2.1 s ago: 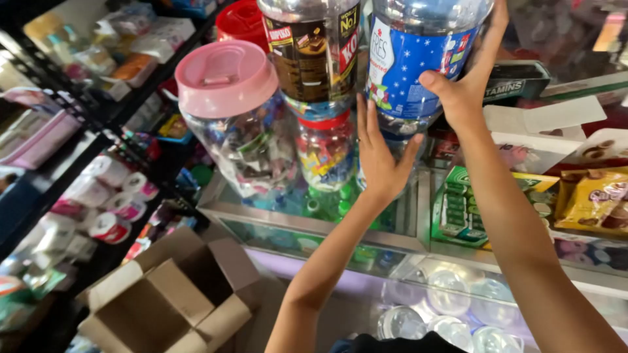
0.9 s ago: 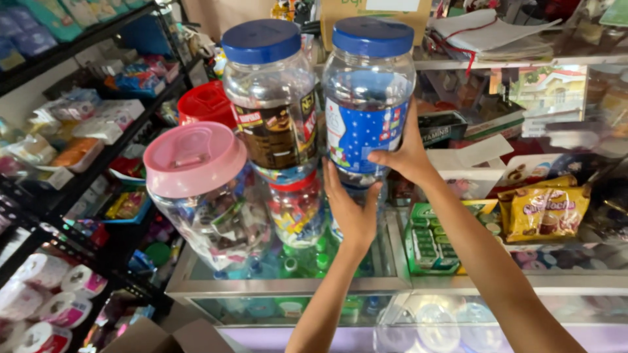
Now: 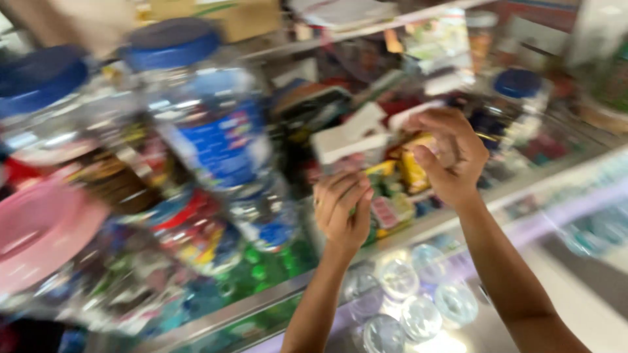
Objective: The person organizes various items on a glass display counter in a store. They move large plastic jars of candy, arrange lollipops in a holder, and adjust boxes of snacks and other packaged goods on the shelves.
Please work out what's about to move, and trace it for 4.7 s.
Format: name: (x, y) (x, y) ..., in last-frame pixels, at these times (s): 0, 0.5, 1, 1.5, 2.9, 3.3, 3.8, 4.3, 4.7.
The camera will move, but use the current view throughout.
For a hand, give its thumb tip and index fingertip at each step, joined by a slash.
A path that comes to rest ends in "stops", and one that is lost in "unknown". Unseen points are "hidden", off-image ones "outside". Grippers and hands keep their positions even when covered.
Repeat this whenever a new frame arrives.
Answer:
left hand: (372, 188)/(364, 184) (550, 211)/(531, 224) outside outside outside outside outside outside outside
right hand: (418, 148)/(427, 118) outside outside outside outside outside outside outside outside

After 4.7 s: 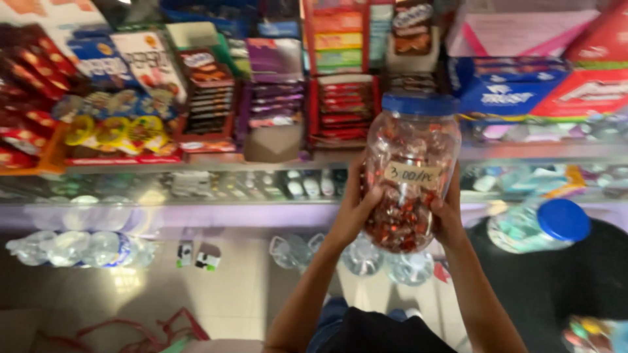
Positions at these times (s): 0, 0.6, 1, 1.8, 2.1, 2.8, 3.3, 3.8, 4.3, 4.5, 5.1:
blue-lidded jar of red candies labeled 3.00/PC: (408, 175) (247, 183) (142, 194) outside outside outside outside outside outside outside outside
left hand: (383, 188)/(368, 153) (224, 207)/(214, 184) (119, 218)/(124, 194) outside outside outside outside outside outside outside outside
right hand: (435, 205)/(444, 149) (266, 188)/(263, 144) (146, 194)/(152, 160) outside outside outside outside outside outside outside outside

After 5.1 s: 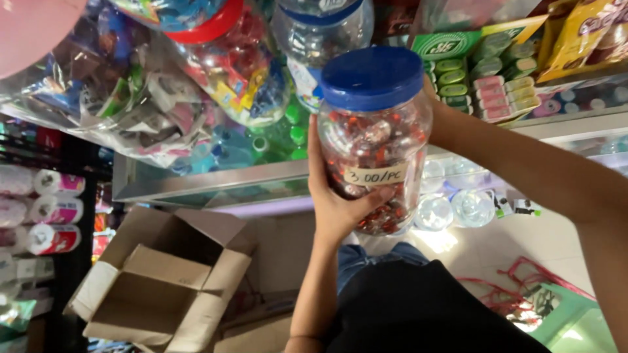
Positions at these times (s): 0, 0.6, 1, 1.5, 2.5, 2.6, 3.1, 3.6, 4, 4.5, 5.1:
blue-lidded jar of red candies labeled 3.00/PC: (375, 145) (362, 149) (362, 150) (357, 151) (357, 151) (356, 152) (357, 138) (383, 80) (362, 60) (364, 74) (364, 74)
green Tic Tac display tray: (444, 71) (430, 74) (429, 79) (428, 80) (447, 71) (446, 70) (454, 66) (472, 86) stops
yellow Tic Tac display tray: (504, 75) (504, 75) (482, 79) (482, 75) (501, 69) (500, 67) (523, 78) stops
left hand: (385, 191)/(313, 117) (379, 197)/(302, 126) (377, 198)/(303, 126) (375, 198)/(299, 129) (376, 196)/(300, 128) (374, 194)/(299, 128) (374, 182)/(299, 123) (401, 139)/(333, 104) (369, 121)/(333, 90) (462, 141)/(459, 138) outside
right hand: (374, 121)/(366, 109) (402, 113)/(395, 109) (405, 124)/(398, 123) (374, 105)/(368, 111) (380, 116)/(378, 97) (385, 123)/(383, 95) (394, 120)/(388, 92) (397, 139)/(412, 45) (371, 104)/(396, 19) (534, 102)/(543, 85) outside

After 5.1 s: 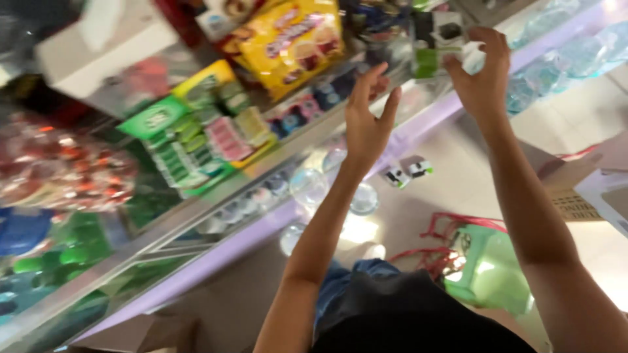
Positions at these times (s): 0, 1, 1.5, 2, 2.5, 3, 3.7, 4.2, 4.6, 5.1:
black and white carded packets: (439, 41) outside outside outside outside outside hidden hidden hidden hidden
left hand: (398, 89)/(386, 68) (469, 15)/outside (462, 4)/outside outside outside outside outside outside outside outside
right hand: (456, 62)/(472, 38) (459, 5)/outside outside (456, 9)/outside (518, 29)/(522, 4) outside outside outside outside outside

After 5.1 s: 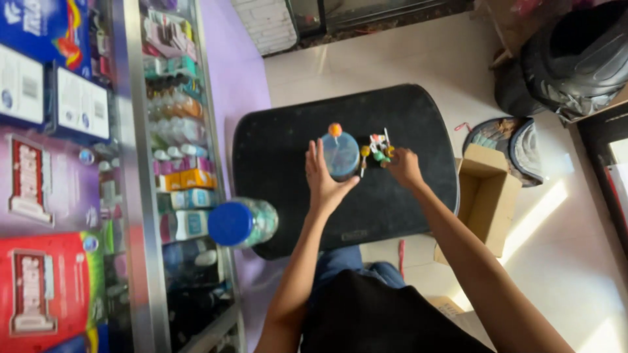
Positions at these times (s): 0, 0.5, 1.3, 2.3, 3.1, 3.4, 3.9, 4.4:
orange lollipop: (390, 152) (385, 151) (374, 149) (330, 130) stops
orange lollipop: hidden hidden hidden (379, 186) (366, 148) (348, 150) (340, 124) (340, 124)
yellow-orange lollipop: hidden hidden (351, 156) (351, 156) (351, 156) (351, 156) (399, 142) (398, 167)
left hand: (354, 173)/(314, 137) (357, 184)/(340, 135) (355, 187)/(341, 138) (360, 178)/(330, 137) (367, 178)/(328, 140) (363, 178)/(326, 138) (367, 169)/(315, 144) (364, 179)/(329, 144)
right hand: (382, 160)/(392, 154) (387, 165)/(388, 152) (374, 153)/(372, 150) (388, 187)/(385, 178) (377, 144)/(382, 149) (351, 160)/(360, 154) (403, 141)/(420, 133) (407, 182)/(407, 178)

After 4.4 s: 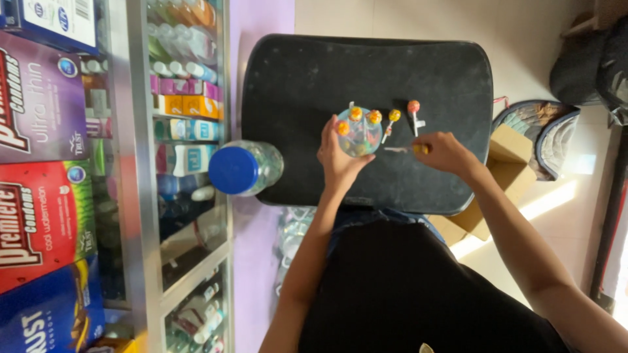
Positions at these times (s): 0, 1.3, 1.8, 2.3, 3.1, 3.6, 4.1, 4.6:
light blue lollipop holder jar: (358, 133) (352, 137) (345, 123) stops
yellow-orange lollipop: (420, 149) (370, 121) stops
yellow lollipop: (394, 116) (383, 114) (396, 150) (385, 139) (319, 145) (336, 130) (337, 129) (370, 199)
red-orange lollipop: (413, 106) (413, 106) (413, 106) (409, 112) (375, 129) (370, 132) (369, 126) (358, 144)
left hand: (375, 156)/(336, 115) (372, 149)/(321, 122) (390, 167)/(379, 143) (373, 151)/(372, 147) (332, 142)/(325, 140) (342, 137)/(335, 134) (345, 136)/(339, 130) (336, 159)/(328, 144)
right hand: (421, 157)/(421, 151) (386, 117)/(374, 108) (394, 158)/(394, 155) (405, 116)/(407, 107) (377, 138)/(379, 127) (369, 141)/(373, 136) (374, 141)/(369, 132) (366, 163)/(357, 147)

